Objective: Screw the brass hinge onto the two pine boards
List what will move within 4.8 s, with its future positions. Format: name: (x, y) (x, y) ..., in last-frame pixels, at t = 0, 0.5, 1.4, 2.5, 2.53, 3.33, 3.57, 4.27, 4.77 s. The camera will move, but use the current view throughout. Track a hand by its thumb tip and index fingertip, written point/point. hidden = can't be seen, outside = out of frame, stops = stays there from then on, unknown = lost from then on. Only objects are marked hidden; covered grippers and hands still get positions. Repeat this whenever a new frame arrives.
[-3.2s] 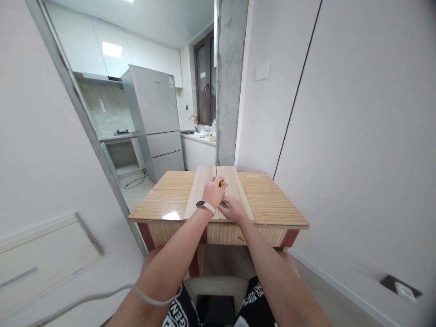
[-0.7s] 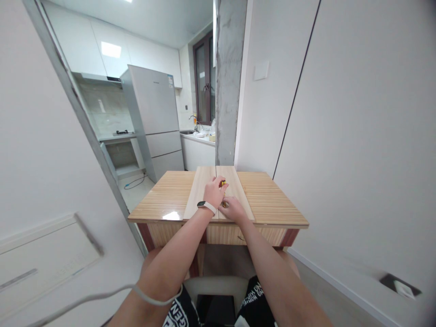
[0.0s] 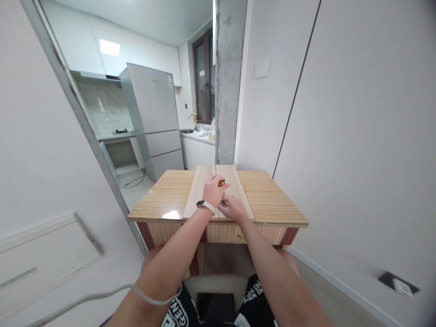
left hand: (228, 185)/(225, 181) (227, 184)/(227, 179) (227, 185)/(227, 181) (227, 185)/(226, 181) (227, 185)/(226, 181) (228, 185)/(227, 181) (226, 184)/(225, 178) (225, 185)/(226, 179) (230, 191)/(230, 190)

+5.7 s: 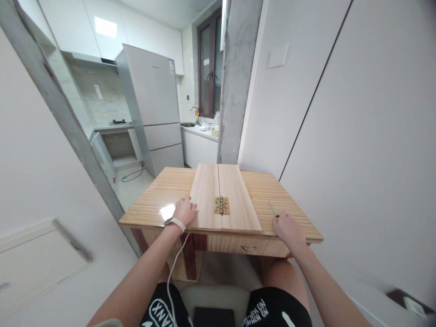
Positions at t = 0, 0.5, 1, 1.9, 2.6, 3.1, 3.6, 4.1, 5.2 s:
pine boards with brass hinge: (220, 193) (220, 192) (219, 192) (224, 168) (230, 141) (233, 105) (231, 128) (231, 138) (233, 128)
right hand: (276, 217)/(281, 218) (246, 204)/(252, 203) (241, 197)/(243, 201) (250, 180)/(253, 174) (257, 170)/(262, 160) (242, 165)/(248, 165) (256, 167)/(263, 160) (263, 171)/(265, 161) (253, 168)/(261, 162)

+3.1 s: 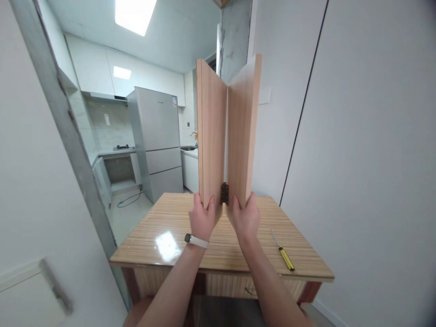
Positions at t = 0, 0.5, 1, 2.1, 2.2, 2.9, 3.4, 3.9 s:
pine boards with brass hinge: (226, 142) (225, 161) (226, 170) (227, 161) (227, 166) (228, 175) (231, 152) (230, 178)
left hand: (213, 198)/(206, 193) (198, 197)/(190, 191) (193, 201)/(188, 189) (203, 198)/(196, 193) (200, 198)/(193, 192) (199, 201)/(193, 192) (218, 204)/(209, 198) (200, 202)/(194, 194)
right hand: (237, 197)/(243, 196) (250, 199)/(256, 191) (256, 204)/(258, 192) (247, 200)/(254, 193) (252, 202)/(258, 192) (257, 206)/(261, 194) (236, 205)/(241, 201) (258, 207)/(261, 196)

